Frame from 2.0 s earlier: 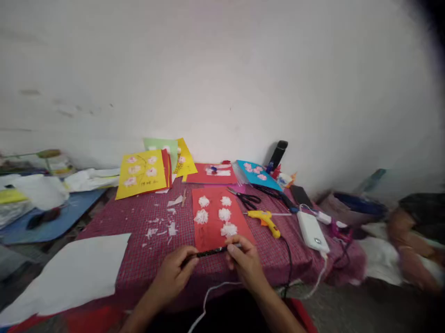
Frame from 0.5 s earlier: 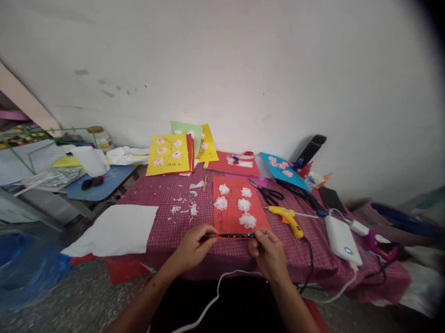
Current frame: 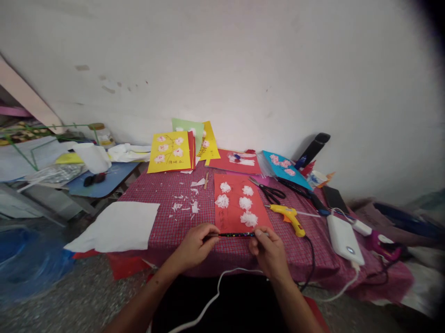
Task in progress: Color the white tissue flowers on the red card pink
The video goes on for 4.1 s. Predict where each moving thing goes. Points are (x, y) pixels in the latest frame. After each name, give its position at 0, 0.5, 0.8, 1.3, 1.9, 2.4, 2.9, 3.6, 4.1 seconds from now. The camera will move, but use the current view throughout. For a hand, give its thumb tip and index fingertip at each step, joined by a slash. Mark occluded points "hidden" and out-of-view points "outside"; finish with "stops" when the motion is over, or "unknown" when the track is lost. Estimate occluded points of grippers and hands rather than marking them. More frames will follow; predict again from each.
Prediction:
black pen: (235, 235) (231, 237) (231, 236) (230, 236) (232, 233) (228, 233) (269, 213) (270, 219) (270, 219)
yellow glue gun: (289, 216) (289, 216) (289, 216) (289, 216) (289, 216) (289, 216) (289, 216) (287, 212) (294, 197)
left hand: (217, 237)/(219, 237) (218, 239)/(220, 239) (218, 237)/(219, 238) (217, 237)/(218, 238) (214, 234)/(216, 232) (208, 226)/(210, 230) (209, 227)/(210, 226) (211, 229)/(211, 230) (213, 229)/(212, 230)
right hand: (256, 231)/(256, 234) (250, 233)/(249, 236) (246, 234)/(244, 238) (244, 233)/(244, 240) (247, 232)/(244, 234) (243, 236)/(241, 240) (274, 223)/(271, 228) (291, 220)/(292, 218) (299, 209)/(299, 209)

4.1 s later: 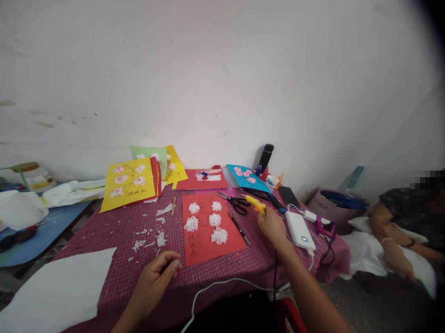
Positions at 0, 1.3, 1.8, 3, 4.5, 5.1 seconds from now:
right hand: (262, 215)/(263, 214) (236, 204)/(234, 206) stops

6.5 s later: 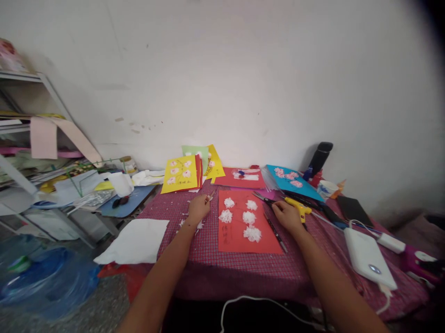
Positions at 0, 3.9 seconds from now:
thin wooden stick: (211, 194) (213, 203)
left hand: (211, 201)/(208, 200) (213, 217)/(208, 212)

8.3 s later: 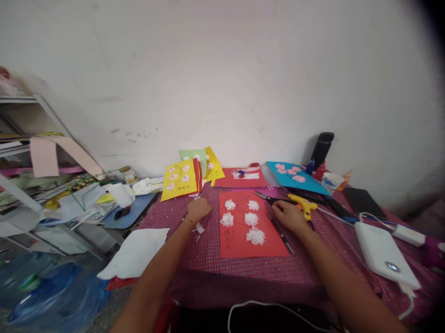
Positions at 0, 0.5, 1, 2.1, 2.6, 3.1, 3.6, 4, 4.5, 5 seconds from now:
thin wooden stick: hidden (206, 202) hidden (207, 199) (210, 211) (203, 219) (197, 226) (198, 224) (192, 222) (203, 225)

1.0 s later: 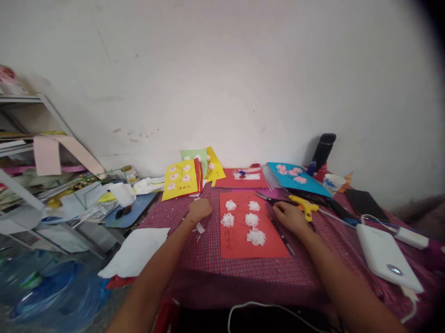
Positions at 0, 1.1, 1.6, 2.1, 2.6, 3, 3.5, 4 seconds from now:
thin wooden stick: hidden (207, 199) (210, 211) (204, 219) (198, 226) (198, 224) (192, 222) (203, 225)
left hand: (212, 210)/(207, 206) (207, 214)/(202, 210) (211, 227)/(206, 222) (203, 229)/(198, 233) (192, 238)/(191, 242) (193, 236)/(192, 241) (186, 236)/(186, 240) (197, 236)/(196, 237)

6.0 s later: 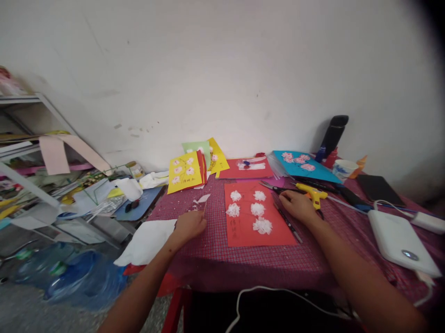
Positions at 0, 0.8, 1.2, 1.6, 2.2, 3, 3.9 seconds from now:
thin wooden stick: (205, 206) (185, 199) (212, 208) (209, 204) hidden hidden hidden
white tissue scrap: (203, 199) (202, 210) stops
left hand: (207, 224)/(201, 221) (186, 211)/(184, 217) (214, 217)/(206, 220) (209, 211)/(204, 218) (230, 196)/(229, 201) (220, 192)/(225, 191) (223, 196)/(226, 200)
right hand: (281, 197)/(279, 200) (281, 197)/(279, 199) (281, 197)/(279, 199) (284, 193)/(281, 197) (289, 221)/(279, 209) (295, 219)/(289, 218) (284, 213)/(284, 216)

